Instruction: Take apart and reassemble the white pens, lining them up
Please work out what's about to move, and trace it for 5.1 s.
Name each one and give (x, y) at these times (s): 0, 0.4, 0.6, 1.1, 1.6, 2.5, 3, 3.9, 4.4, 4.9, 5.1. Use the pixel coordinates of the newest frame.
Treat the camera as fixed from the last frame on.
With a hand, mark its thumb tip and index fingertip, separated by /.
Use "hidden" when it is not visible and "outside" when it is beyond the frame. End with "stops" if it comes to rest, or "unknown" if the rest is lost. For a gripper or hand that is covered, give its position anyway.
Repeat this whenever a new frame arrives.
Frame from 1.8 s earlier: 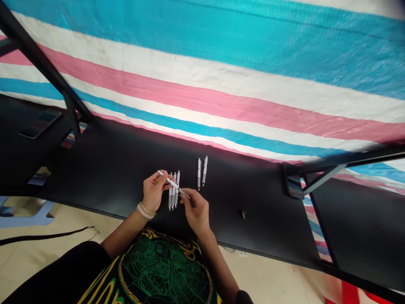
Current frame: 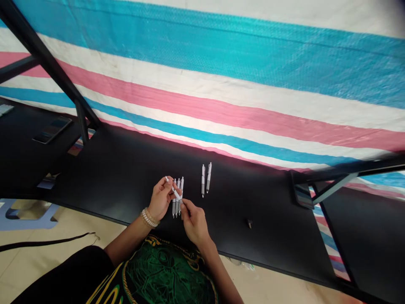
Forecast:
white pen: (176, 193) (169, 195) (168, 196) (165, 192) (172, 192) (201, 185) stops
white pen: (174, 200) (174, 200) (174, 200) (174, 200) (173, 198) (171, 196) (167, 198) (178, 191) stops
left hand: (173, 180)/(173, 182) (162, 175)/(165, 189) (163, 177)/(163, 187) (153, 171)/(159, 177) (163, 173)/(175, 180) (173, 187)/(172, 178) (168, 188)/(167, 179) (172, 179)/(174, 175) (168, 178)/(169, 177) stops
right hand: (182, 204)/(178, 200) (175, 209)/(172, 213) (174, 210)/(171, 211) (192, 203)/(189, 198) (177, 209)/(176, 201) (193, 201)/(193, 194) (177, 205)/(174, 202) (185, 200)/(175, 202) (184, 204)/(182, 197) stops

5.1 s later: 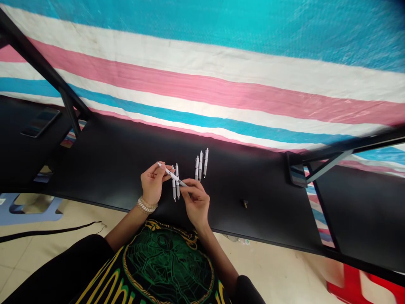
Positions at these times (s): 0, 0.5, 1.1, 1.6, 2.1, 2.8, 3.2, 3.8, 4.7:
white pen: (174, 177) (172, 175) (161, 168) (173, 176) (173, 176) (173, 176) (174, 178) (161, 184) (169, 180)
left hand: (165, 165)/(165, 163) (163, 164)/(164, 163) (155, 161)/(157, 161) (164, 165)/(166, 164) (165, 165)/(166, 164) (166, 166)/(167, 164) (167, 166)/(168, 164) (155, 164)/(159, 167) (159, 161)/(172, 168)
right hand: (183, 187)/(180, 185) (181, 187)/(182, 186) (192, 190)/(186, 181) (183, 186)/(182, 174) (185, 184)/(187, 175) (186, 186)/(186, 179) (184, 187)/(185, 179) (185, 191)/(186, 183) (174, 197)/(171, 191)

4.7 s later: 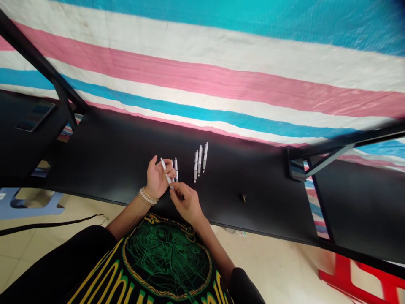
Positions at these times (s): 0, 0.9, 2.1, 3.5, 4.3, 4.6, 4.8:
white pen: (167, 175) (192, 167) stops
white pen: (172, 173) (169, 172) (174, 168) (168, 168) (164, 165) (165, 167) (167, 167)
left hand: (157, 155)/(171, 162) (170, 166)/(170, 163) (168, 159)/(170, 159) (162, 160)/(162, 159) stops
right hand: (172, 191)/(169, 186) (184, 182)/(184, 179) (182, 178)/(179, 173) (176, 178)/(175, 173) (192, 179)/(185, 174) (188, 180)/(181, 176) (182, 179)/(176, 172)

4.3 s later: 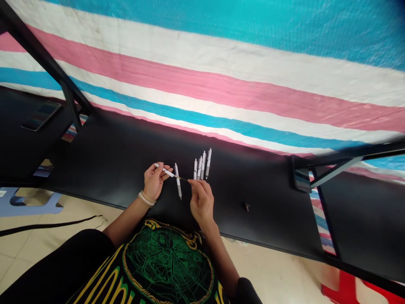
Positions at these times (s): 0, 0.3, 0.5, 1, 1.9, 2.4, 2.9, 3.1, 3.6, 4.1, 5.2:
white pen: (168, 172) (169, 173) (171, 174) (172, 174) (172, 176) (172, 176) (171, 176) (158, 181) (157, 181) (166, 182) hidden
left hand: (163, 164)/(163, 164) (163, 164)/(163, 164) (165, 165)/(165, 165) (166, 165)/(166, 165) (166, 165)/(165, 165) (166, 165)/(166, 165) (165, 165)/(166, 165) (151, 161)/(160, 167) (150, 163)/(155, 167) (154, 161)/(165, 168) (177, 174)/(173, 162)
right hand: (195, 186)/(188, 180) (191, 187)/(184, 182) (185, 186)/(179, 178) (183, 182)/(181, 176) (182, 183)/(185, 174) (182, 184)/(184, 176) (179, 187)/(181, 178) (184, 187)/(188, 180) (189, 187)/(190, 182) (171, 200)/(170, 192) (182, 188)/(183, 182)

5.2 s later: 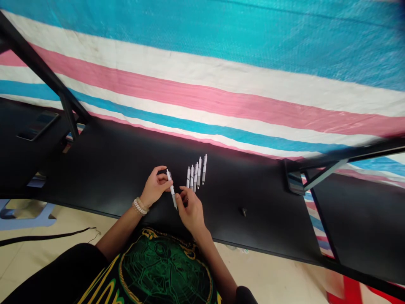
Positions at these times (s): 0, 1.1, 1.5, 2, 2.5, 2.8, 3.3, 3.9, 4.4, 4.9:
white pen: (171, 188) (173, 186) (171, 184) (170, 182) (170, 183) (168, 183) (162, 177) (169, 183) stops
left hand: (173, 182)/(169, 169) (166, 173)/(170, 174) (160, 171)/(162, 172) (159, 171)/(161, 171) (159, 171)/(161, 172) (159, 171)/(162, 172) (155, 170)/(158, 171) (160, 171)/(162, 172) stops
right hand: (179, 195)/(180, 189) (178, 193)/(174, 186) (176, 191)/(177, 183) (178, 191)/(178, 183) (177, 191)/(180, 181) (174, 190)/(171, 182) (186, 195)/(182, 188) (178, 193)/(179, 179) (177, 189)/(181, 180) (179, 191)/(181, 183)

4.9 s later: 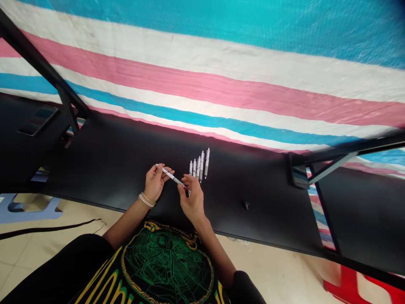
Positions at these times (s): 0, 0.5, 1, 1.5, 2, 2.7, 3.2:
white pen: (171, 177) (172, 177) (168, 179) (158, 180) (166, 179) hidden hidden
left hand: (162, 165)/(164, 166) (162, 165)/(164, 166) (163, 164)/(164, 165) (152, 161)/(157, 165) (163, 161)/(174, 161) (194, 199)/(199, 173) (202, 198)/(211, 175)
right hand: (182, 184)/(184, 176) (182, 185)/(182, 177) (176, 191)/(174, 186) (208, 193)/(205, 193) (210, 192)/(206, 192) (202, 182)/(202, 172) (248, 208)/(261, 205)

